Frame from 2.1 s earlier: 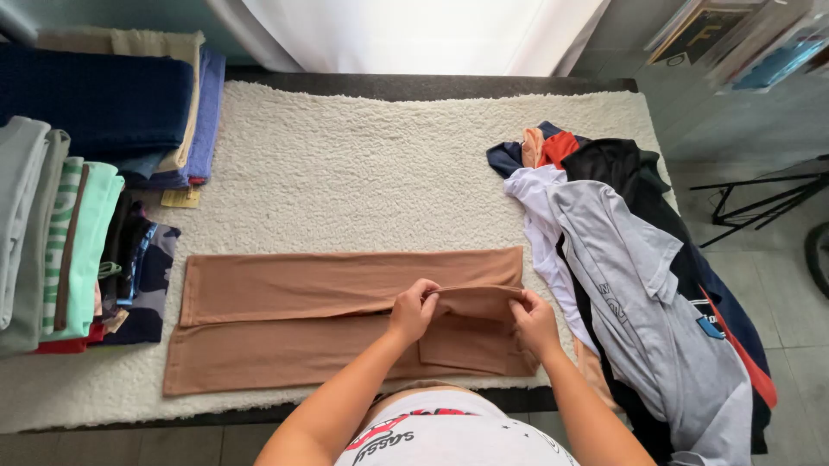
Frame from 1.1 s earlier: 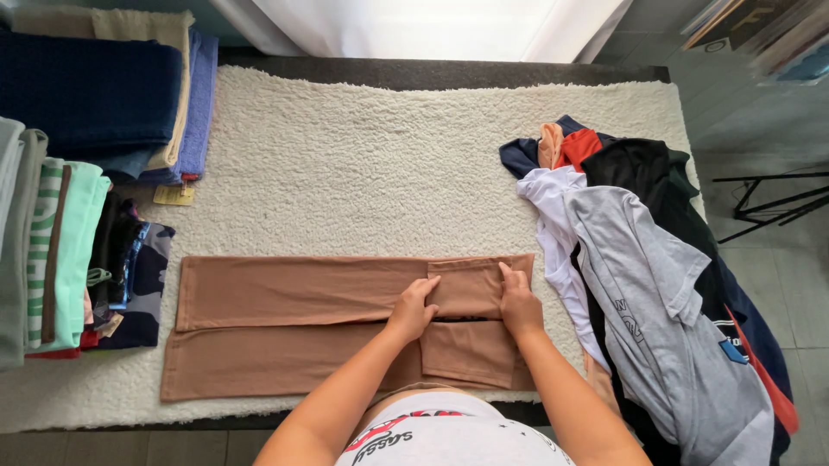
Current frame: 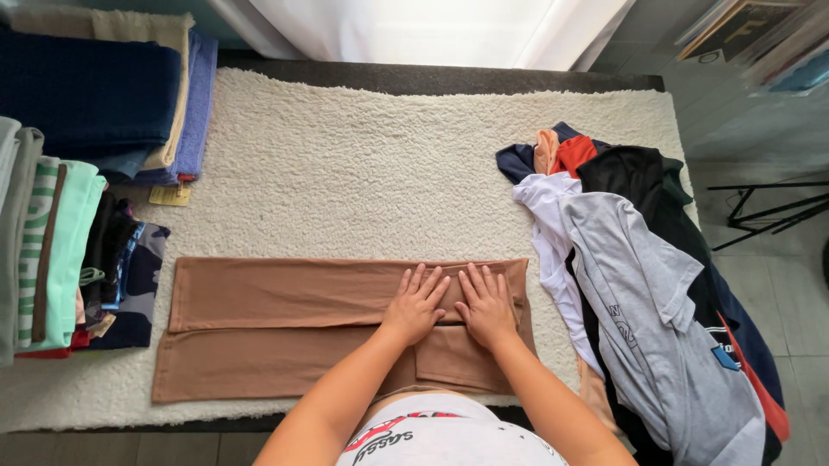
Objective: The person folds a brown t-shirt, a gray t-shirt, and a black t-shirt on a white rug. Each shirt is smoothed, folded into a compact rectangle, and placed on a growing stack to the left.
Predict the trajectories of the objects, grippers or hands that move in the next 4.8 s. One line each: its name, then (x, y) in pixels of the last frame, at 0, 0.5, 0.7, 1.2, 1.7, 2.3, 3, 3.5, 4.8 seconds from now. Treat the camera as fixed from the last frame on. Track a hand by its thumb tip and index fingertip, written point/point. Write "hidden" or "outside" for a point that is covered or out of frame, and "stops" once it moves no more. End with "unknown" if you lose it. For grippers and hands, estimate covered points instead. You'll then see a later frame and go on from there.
brown t-shirt: (347, 328) (345, 327) (346, 327) (343, 327) (348, 331) (349, 334) (380, 334) (391, 329) (390, 332)
left hand: (444, 314)/(448, 279) (430, 328)/(427, 283) (400, 327)/(390, 283) (273, 312)/(244, 285) (201, 319)/(170, 320) (196, 321)/(184, 330) (284, 313)/(272, 315) (331, 335)/(325, 332) (247, 397)/(243, 399)
right hand: (455, 303)/(460, 271) (446, 317)/(459, 270) (447, 317)/(459, 271) (462, 328)/(477, 288) (459, 385)/(490, 349) (415, 403)/(447, 368) (427, 406)/(459, 370) (434, 398)/(463, 365) (337, 365)/(343, 367)

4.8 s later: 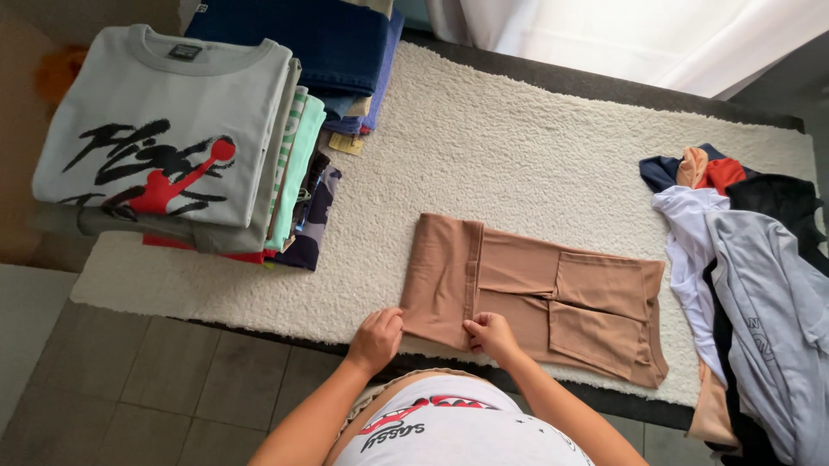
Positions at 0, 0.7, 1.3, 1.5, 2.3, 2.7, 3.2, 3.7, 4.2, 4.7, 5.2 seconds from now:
brown t-shirt: (534, 298) (536, 294) (534, 292) (535, 290) (530, 288) (533, 287) (535, 291) (537, 292) (567, 298) (593, 302) (586, 306)
left hand: (402, 328)/(399, 329) (420, 321)/(412, 310) (440, 295)/(422, 249) (447, 274)/(442, 235) (438, 248)/(420, 207) (441, 316)/(439, 269) (421, 302)/(414, 263) (428, 291)/(421, 262) (475, 312)/(479, 279) (488, 309)/(492, 286) (499, 319)/(496, 302)
right hand: (465, 322)/(467, 326) (471, 310)/(477, 291) (442, 312)/(459, 268) (439, 285)/(455, 240) (446, 270)/(472, 225) (430, 324)/(445, 274) (447, 336)/(462, 290) (437, 279)/(453, 259) (481, 265)/(476, 257) (597, 278)/(594, 262) (648, 299)/(648, 290)

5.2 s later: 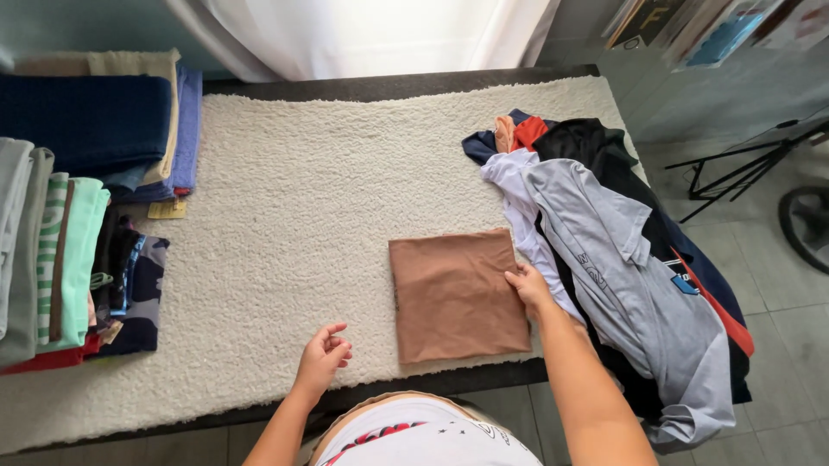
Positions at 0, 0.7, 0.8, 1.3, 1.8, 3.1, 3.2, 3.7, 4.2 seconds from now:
left hand: (347, 345)/(346, 327) (441, 314)/(441, 276) (455, 317)/(457, 271) (436, 296)/(423, 252) (414, 288)/(387, 251) (414, 361)/(427, 326) (411, 361)/(423, 328) (393, 320)/(386, 297) (422, 302)/(417, 293)
right hand: (504, 272)/(504, 263) (451, 301)/(461, 264) (444, 309)/(449, 273) (444, 290)/(445, 246) (469, 258)/(489, 227) (474, 326)/(479, 284) (481, 323)/(489, 281) (518, 309)/(534, 278) (460, 316)/(480, 292)

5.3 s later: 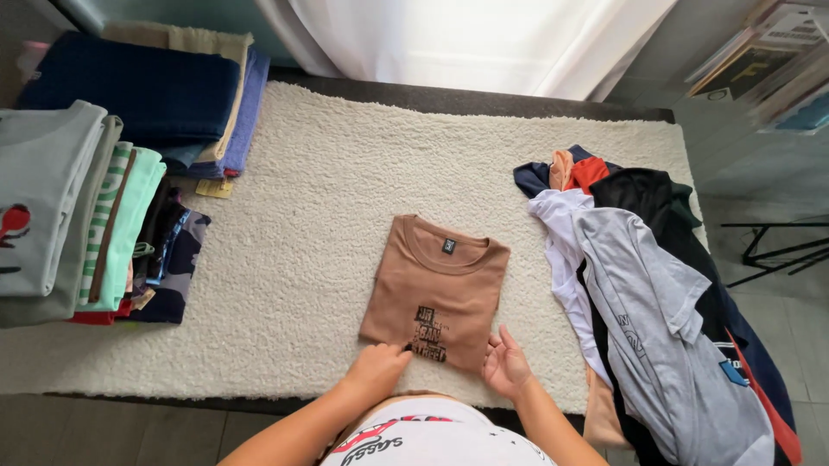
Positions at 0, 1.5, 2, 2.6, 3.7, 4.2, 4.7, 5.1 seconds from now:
brown t-shirt: (437, 294) (439, 333) (435, 332) (438, 333) (63, 274) outside (2, 195) outside
left hand: (394, 372)/(401, 364) (379, 367)/(372, 365) (388, 320)/(381, 334) (394, 317)/(397, 317) outside outside outside outside
right hand: (499, 325)/(477, 330) (489, 390)/(484, 392) (487, 340)/(494, 348) (486, 327)/(482, 324) (154, 263)/(156, 266) (32, 171)/(37, 170) (30, 240)/(54, 227) (24, 265)/(40, 255)

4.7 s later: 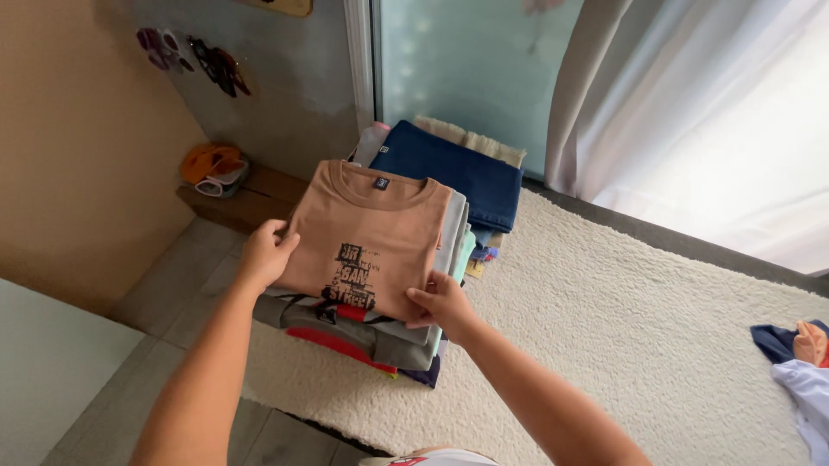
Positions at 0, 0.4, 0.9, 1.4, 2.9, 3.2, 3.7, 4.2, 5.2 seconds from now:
left hand: (300, 237)/(285, 227) (297, 240)/(281, 225) (398, 279)/(386, 240) (489, 342)/(480, 316) outside/(672, 458) outside outside outside outside
right hand: (408, 290)/(413, 281) (405, 312)/(407, 303) (516, 371)/(515, 375) (691, 451)/(692, 453) outside outside outside outside outside

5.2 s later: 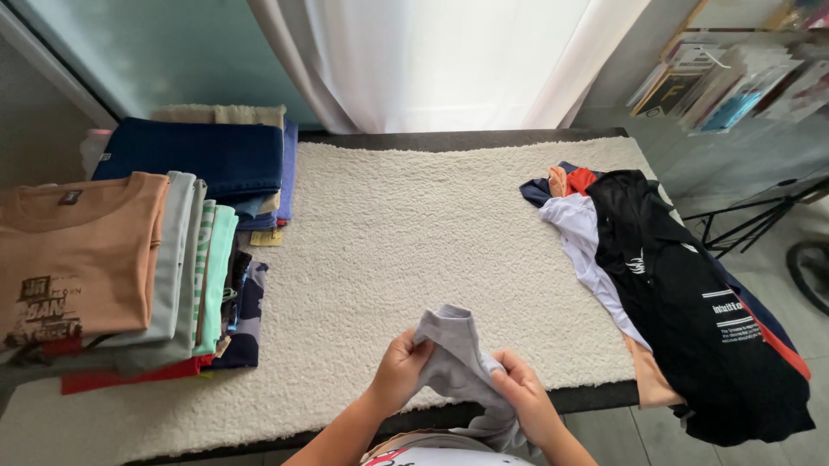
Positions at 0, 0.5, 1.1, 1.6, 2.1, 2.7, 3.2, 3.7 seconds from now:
gray t-shirt with blue Boston print: (469, 375) (464, 374) (501, 390) (509, 320) (427, 303) (430, 299) (434, 303) (434, 305)
left hand: (433, 339)/(444, 342) (432, 338)/(438, 345) (459, 362)/(472, 364) (384, 378)/(393, 368) (415, 374)/(416, 375) (422, 374)/(417, 371) (440, 401)/(439, 392) (433, 399)/(431, 397)
right hand: (493, 371)/(484, 373) (496, 393)/(496, 370) (545, 401)/(543, 391) (602, 321)/(583, 310) (423, 382)/(418, 360) (473, 354)/(456, 349) (451, 400)/(446, 392) (474, 358)/(482, 349)

